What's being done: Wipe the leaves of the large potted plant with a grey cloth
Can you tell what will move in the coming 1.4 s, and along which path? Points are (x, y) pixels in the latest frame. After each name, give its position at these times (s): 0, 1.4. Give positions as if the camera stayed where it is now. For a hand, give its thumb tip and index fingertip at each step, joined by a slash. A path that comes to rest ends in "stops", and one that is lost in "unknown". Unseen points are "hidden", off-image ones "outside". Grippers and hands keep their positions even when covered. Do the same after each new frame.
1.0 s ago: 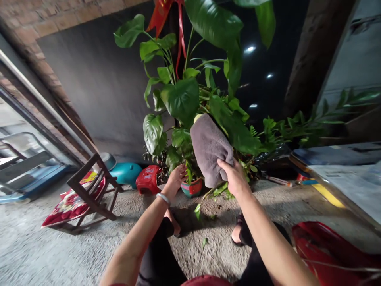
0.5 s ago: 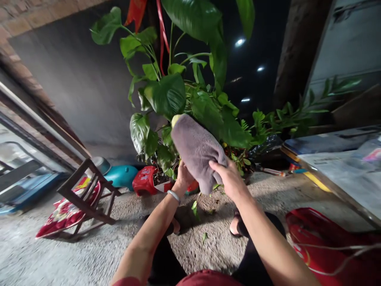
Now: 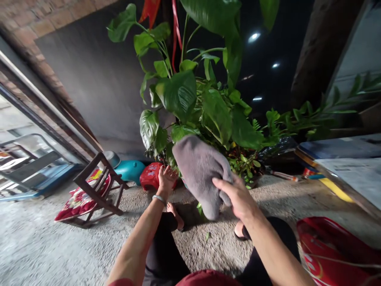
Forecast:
grey cloth: (201, 172) (318, 84)
right hand: (210, 178)/(210, 176) (305, 124)/(303, 121)

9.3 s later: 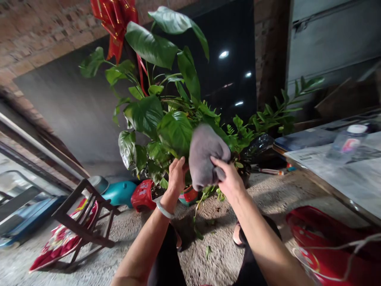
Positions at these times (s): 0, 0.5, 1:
grey cloth: (208, 156) (269, 222) (312, 135)
left hand: (187, 158)/(186, 161) (220, 153)/(218, 148) (199, 160)/(203, 157)
right hand: (212, 158)/(215, 157) (269, 221)/(272, 211) (270, 159)/(266, 154)

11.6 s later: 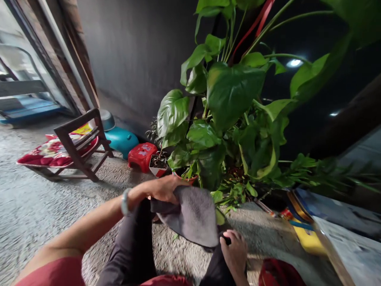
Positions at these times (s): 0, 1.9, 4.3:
grey cloth: (192, 213) outside (317, 178)
left hand: (176, 207)/(190, 198) (358, 186)/outside (302, 180)/(300, 125)
right hand: (224, 237)/(222, 235) (224, 236)/(221, 234) (268, 210)/(261, 207)

